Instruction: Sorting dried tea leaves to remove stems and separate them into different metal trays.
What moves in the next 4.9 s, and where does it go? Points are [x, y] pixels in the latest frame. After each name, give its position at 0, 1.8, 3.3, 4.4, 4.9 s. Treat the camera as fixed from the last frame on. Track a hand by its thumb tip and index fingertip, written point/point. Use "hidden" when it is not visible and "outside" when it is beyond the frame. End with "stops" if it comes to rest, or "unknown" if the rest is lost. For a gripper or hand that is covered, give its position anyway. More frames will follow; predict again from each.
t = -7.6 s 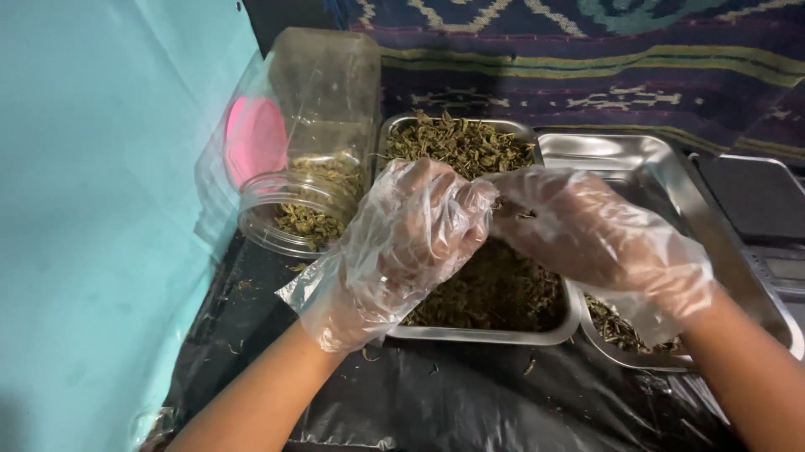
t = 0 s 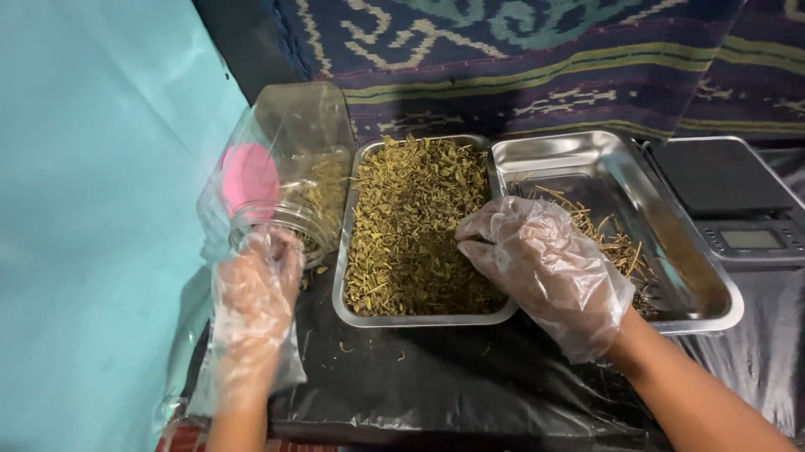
left hand: [264, 244]/[265, 235] [370, 183]/[382, 190] [404, 227]/[407, 215] [415, 247]/[410, 240] [247, 258]/[276, 241]
right hand: [473, 249]/[466, 231] [438, 244]/[446, 241] [479, 238]/[497, 242] [518, 221]/[512, 218] [464, 263]/[454, 254]

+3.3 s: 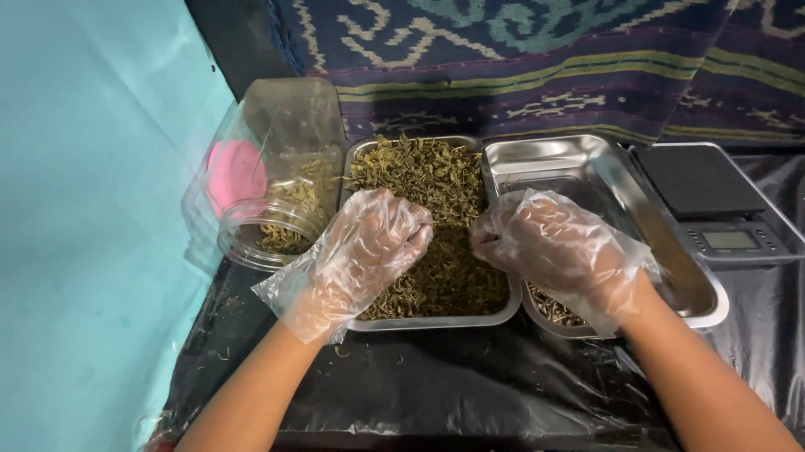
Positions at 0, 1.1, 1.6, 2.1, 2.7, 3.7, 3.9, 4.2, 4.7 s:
dried tea sprig: hidden hidden [455, 258] [452, 265] [439, 239] hidden hidden hidden hidden
left hand: [401, 227]/[404, 214] [414, 247]/[408, 239] [242, 258]/[275, 240] [388, 253]/[380, 270] [439, 238]/[438, 238] [335, 281]/[339, 279] [251, 273]/[283, 262] [244, 275]/[276, 246] [412, 264]/[424, 240]
right hand: [479, 237]/[496, 242] [517, 221]/[510, 218] [464, 262]/[453, 254] [457, 269]/[459, 263] [457, 234]/[450, 239] [465, 228]/[475, 245] [463, 233]/[468, 229] [461, 250]/[455, 238] [491, 222]/[447, 233]

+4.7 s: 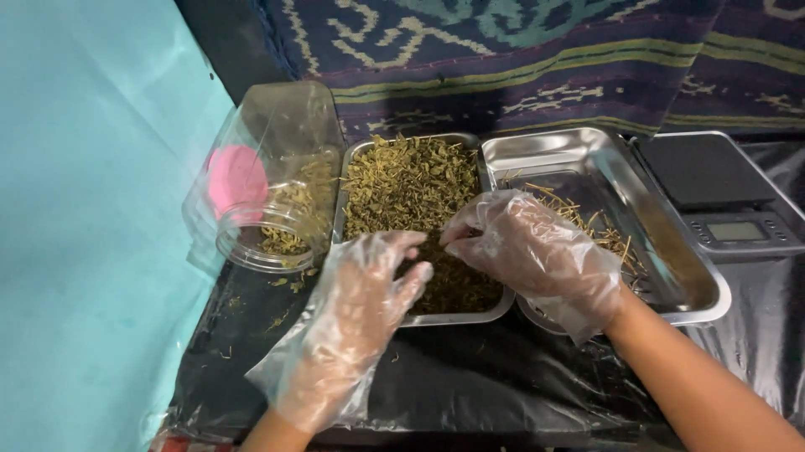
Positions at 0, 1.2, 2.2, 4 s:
left hand: [407, 263]/[417, 239] [324, 250]/[330, 252] [365, 190]/[386, 198] [410, 233]/[415, 218]
right hand: [485, 220]/[439, 231] [497, 217]/[437, 217] [553, 165]/[485, 194] [465, 217]/[464, 219]

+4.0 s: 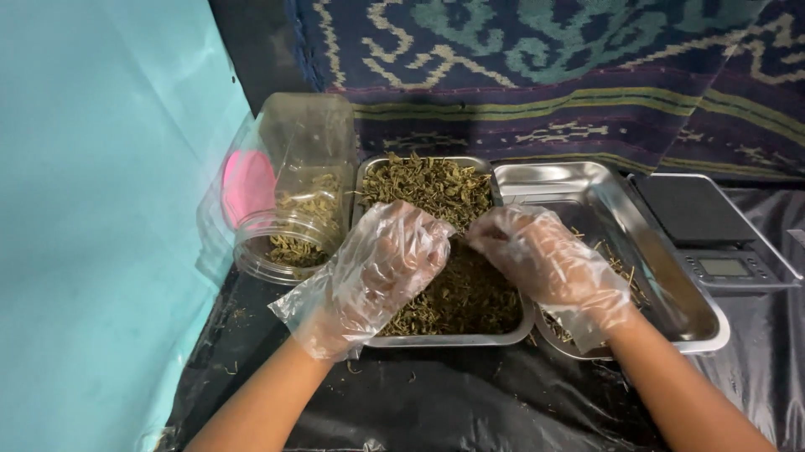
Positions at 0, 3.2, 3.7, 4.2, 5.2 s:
left hand: [428, 253]/[441, 239] [409, 221]/[416, 224] [382, 201]/[390, 217] [460, 267]/[463, 241] [430, 229]/[430, 233]
right hand: [477, 240]/[474, 242] [495, 242]/[458, 230] [474, 252]/[429, 271] [512, 231]/[512, 229] [494, 244]/[436, 264]

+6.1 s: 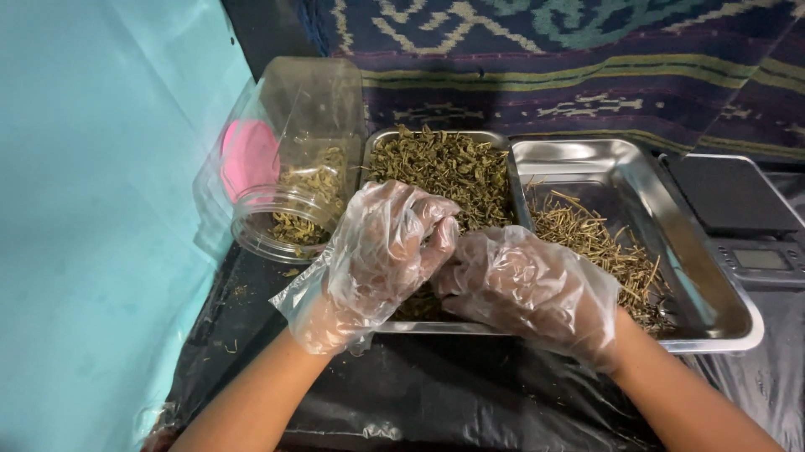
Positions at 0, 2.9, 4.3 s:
left hand: [444, 212]/[446, 212] [474, 275]/[463, 241] [393, 204]/[424, 182]
right hand: [520, 216]/[451, 242] [500, 255]/[485, 248] [454, 260]/[450, 240]

